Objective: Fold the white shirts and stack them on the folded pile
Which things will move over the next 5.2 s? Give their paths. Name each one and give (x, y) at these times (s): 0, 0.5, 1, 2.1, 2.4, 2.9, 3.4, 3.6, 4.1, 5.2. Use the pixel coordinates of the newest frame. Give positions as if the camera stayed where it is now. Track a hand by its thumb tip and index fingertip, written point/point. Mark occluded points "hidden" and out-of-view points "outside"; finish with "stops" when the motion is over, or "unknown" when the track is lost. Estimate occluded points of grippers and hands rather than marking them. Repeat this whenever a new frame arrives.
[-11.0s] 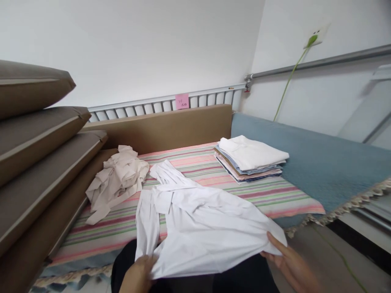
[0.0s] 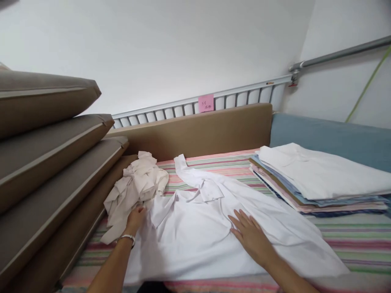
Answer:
white long-sleeved shirt: (217, 226) (216, 226) (218, 230) (211, 225) (210, 223) (210, 224) (210, 229) (210, 230) (210, 230) (187, 217)
left hand: (146, 208)/(146, 209) (155, 203)/(153, 205) (136, 207)/(137, 211) (140, 210)/(140, 210) (136, 203)/(136, 204) (133, 220)/(128, 213) (125, 232)/(130, 221) (131, 229)/(131, 221) (171, 239)/(176, 231) (177, 224)/(175, 214)
right hand: (231, 230)/(228, 217) (231, 230)/(227, 217) (232, 231)/(228, 218) (233, 233)/(229, 219) (233, 233)/(229, 218) (233, 233)/(229, 219) (233, 232)/(229, 219) (234, 230)/(230, 219) (220, 218)/(213, 213) (170, 197)/(166, 193)

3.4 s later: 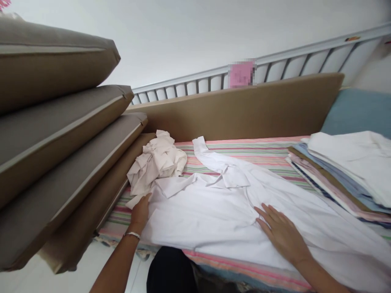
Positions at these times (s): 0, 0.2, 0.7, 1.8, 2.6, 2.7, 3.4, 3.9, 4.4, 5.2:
white long-sleeved shirt: (239, 216) (241, 217) (241, 217) (210, 199) (191, 200) (189, 201) (180, 203) (180, 204) (183, 204) (178, 205)
left hand: (147, 201)/(150, 193) (152, 200)/(152, 193) (191, 215)/(195, 209) (196, 203)/(193, 193) (154, 193)/(151, 194) (152, 195)/(150, 197) (152, 197)/(151, 197) (154, 202)/(156, 198) (153, 199)/(153, 200) (160, 195)/(161, 196)
right hand: (258, 221)/(254, 207) (260, 219)/(256, 208) (248, 205)/(238, 199) (188, 177)/(184, 172) (178, 170)/(179, 166) (173, 173)/(172, 167) (164, 188)/(162, 182) (158, 187)/(159, 188) (173, 176)/(168, 175) (176, 165)/(171, 166)

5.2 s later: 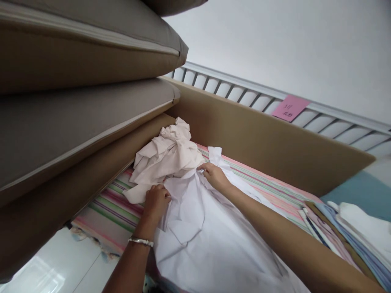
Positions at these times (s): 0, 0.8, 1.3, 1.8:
white long-sleeved shirt: (229, 243) (236, 243) (238, 241) (235, 241)
right hand: (205, 171)/(197, 169) (198, 192)/(201, 188) (196, 188)/(199, 192) (189, 179)/(186, 178)

